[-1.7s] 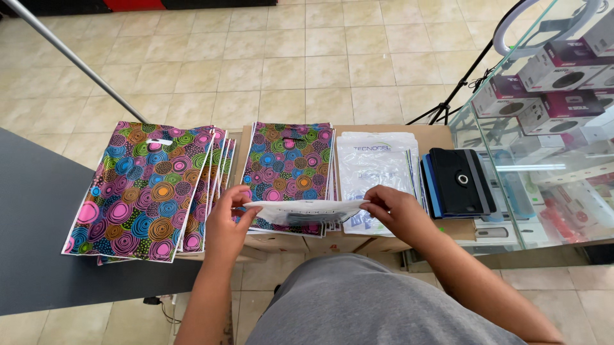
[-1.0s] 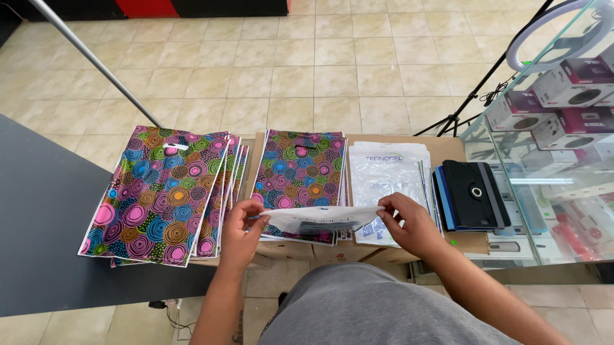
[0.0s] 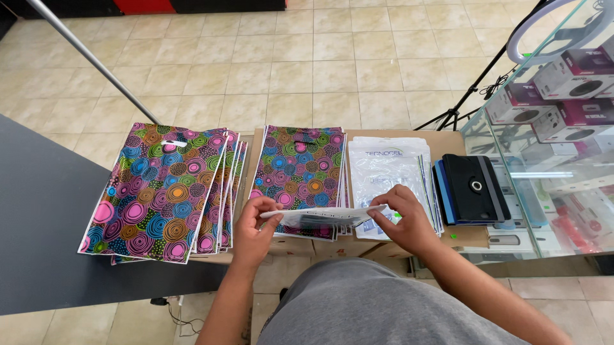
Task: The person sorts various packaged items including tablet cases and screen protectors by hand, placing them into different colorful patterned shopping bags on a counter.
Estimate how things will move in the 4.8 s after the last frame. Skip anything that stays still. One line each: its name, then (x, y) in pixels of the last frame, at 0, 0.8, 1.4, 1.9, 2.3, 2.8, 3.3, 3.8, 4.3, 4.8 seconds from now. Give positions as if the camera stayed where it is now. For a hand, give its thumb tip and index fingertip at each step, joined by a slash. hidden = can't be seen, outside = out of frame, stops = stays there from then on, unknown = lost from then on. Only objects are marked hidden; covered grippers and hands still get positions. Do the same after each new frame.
white Tecnocel pouch with light blue tablet case: (321, 218) (320, 218) (323, 220) (327, 218) (332, 220) (333, 223) (330, 221) (341, 243) (350, 243) (335, 252)
left hand: (282, 215)/(273, 203) (286, 216)/(287, 208) (297, 215)/(295, 208) (312, 213)/(307, 209) (321, 213)/(320, 215) (327, 217)/(328, 218) (327, 216)/(321, 217) (291, 247)/(290, 247) (299, 252)/(289, 255) (318, 262)/(295, 265)
right hand: (371, 211)/(371, 205) (363, 211)/(362, 206) (351, 213)/(355, 211) (347, 213)/(351, 213) (344, 214)/(347, 215) (339, 215)/(339, 216) (336, 214)/(342, 214) (395, 227)/(395, 229) (408, 228)/(420, 226) (387, 239)/(392, 232)

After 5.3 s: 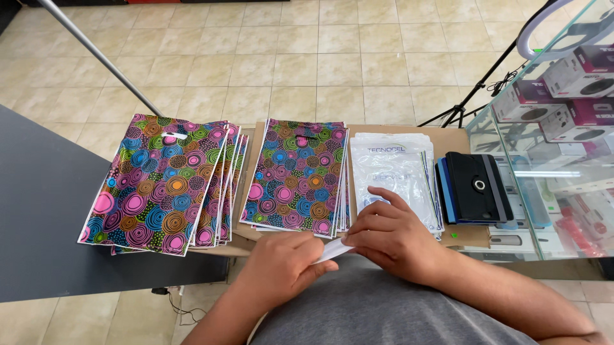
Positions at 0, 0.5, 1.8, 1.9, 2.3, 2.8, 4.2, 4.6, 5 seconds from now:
white Tecnocel pouch with light blue tablet case: (332, 251) (336, 253) (387, 225) (386, 214) (496, 206) (495, 195) (475, 184) (446, 178) (445, 172)
colorful circle-patterned shopping bag: (297, 173) (297, 173) (297, 173) (297, 173) (293, 177) (304, 179) (298, 203) (307, 208) (316, 214)
left hand: (334, 264)/(305, 261) (346, 281)/(318, 276) (309, 193)/(320, 204) (294, 156)/(322, 152) (346, 181)/(329, 160) (342, 189)/(344, 188) (344, 197)/(331, 204) (355, 215)/(337, 196) (372, 227)/(355, 200)
right hand: (347, 248)/(344, 243) (349, 256)/(341, 261) (393, 249)/(389, 225) (405, 245)/(412, 249) (479, 238)/(492, 232) (481, 222)/(494, 222) (471, 212)/(474, 209) (449, 203)/(446, 204) (430, 204)/(423, 203)

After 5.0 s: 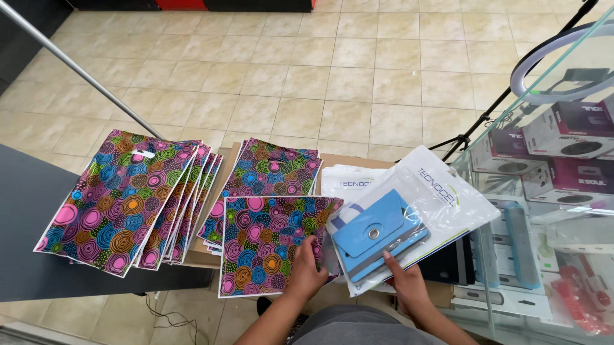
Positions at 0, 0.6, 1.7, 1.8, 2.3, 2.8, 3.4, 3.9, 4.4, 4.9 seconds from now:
white Tecnocel pouch with light blue tablet case: (408, 220) (395, 214) (343, 229) (326, 230) (282, 213) (289, 220) (287, 237) (282, 240) (283, 245) (285, 251)
colorful circle-patterned shopping bag: (273, 245) (276, 265) (279, 274) (269, 272) (272, 280) (275, 277) (271, 275) (273, 274) (276, 277) (278, 276)
left hand: (327, 267)/(314, 236) (345, 270)/(327, 235) (273, 249)/(274, 243) (263, 249)/(267, 234) (234, 249)/(238, 235) (228, 258)/(232, 236) (221, 259)/(222, 237) (220, 260)/(220, 235) (222, 262)/(221, 235) (225, 261)/(224, 246)
right hand: (386, 253)/(383, 250) (362, 254)/(383, 277) (346, 278)/(343, 272) (346, 278)/(344, 253) (342, 282)/(343, 275) (348, 277)/(350, 268) (339, 273)/(339, 264) (340, 271)/(340, 262) (341, 275)/(341, 265) (342, 277)/(342, 269)

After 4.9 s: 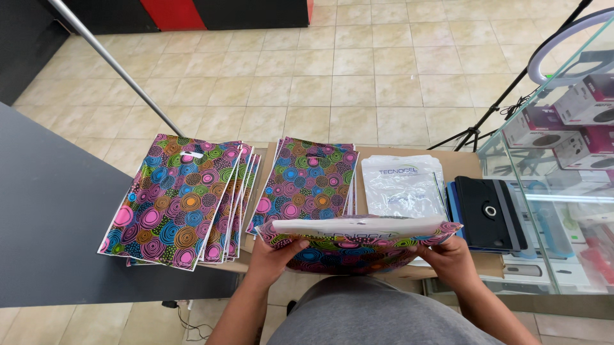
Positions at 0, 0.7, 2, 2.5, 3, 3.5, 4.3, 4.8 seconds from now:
colorful circle-patterned shopping bag: (353, 254) (356, 241) (189, 190) (176, 188) stops
white Tecnocel pouch with green sticker: hidden hidden (395, 210) (395, 210) (402, 208) (409, 198) (394, 223) (352, 232)
left hand: (305, 241)/(300, 229) (298, 227)/(289, 210) (123, 302)/(135, 307) (170, 252)/(175, 257) (274, 230)/(276, 237) (319, 248)/(326, 248) (337, 240)/(343, 229) (307, 245)/(318, 234)
right hand: (412, 250)/(411, 243) (394, 277)/(389, 258) (208, 200)/(213, 203) (347, 239)/(347, 234) (399, 274)/(400, 246) (407, 247)/(405, 241) (424, 237)/(438, 222) (396, 239)/(408, 225)

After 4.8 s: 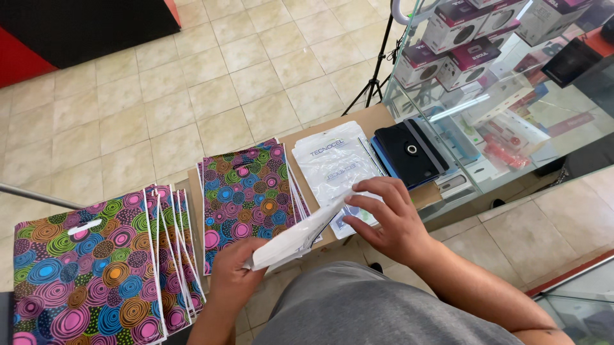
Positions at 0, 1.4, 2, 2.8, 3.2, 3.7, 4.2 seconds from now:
white Tecnocel pouch with green sticker: (299, 235) (331, 251) (316, 251) (336, 253) (330, 248) stops
left hand: (266, 260)/(272, 245) (291, 260)/(288, 239) (284, 257)/(264, 218) (285, 278)/(297, 271) (289, 280)/(292, 266) (298, 282)/(297, 273) (300, 281)/(298, 274)
right hand: (343, 218)/(348, 201) (380, 235)/(384, 232) (362, 257)/(341, 234) (366, 263)/(370, 262) (442, 174)/(446, 179) (420, 167)/(418, 183) (420, 188)/(417, 191)

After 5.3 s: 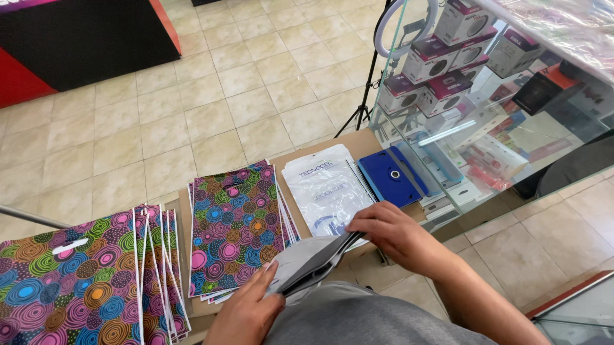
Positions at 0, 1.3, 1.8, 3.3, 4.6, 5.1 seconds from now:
white Tecnocel pouch with green sticker: (307, 261) (271, 270) (294, 250) (157, 235) (285, 244) (305, 248)
black tablet case with gray strap: (321, 264) hidden (294, 249) (365, 157) (285, 251) (292, 255)
left hand: (283, 308)/(276, 308) (346, 284)/(343, 282) (222, 264)/(180, 240) (105, 319)/(91, 307) (236, 276)/(232, 265) (213, 272)/(206, 268)
right hand: (369, 232)/(347, 229) (321, 283)/(321, 283) (327, 258)/(317, 258) (400, 179)/(393, 174) (379, 218)/(327, 246) (352, 247)/(369, 254)

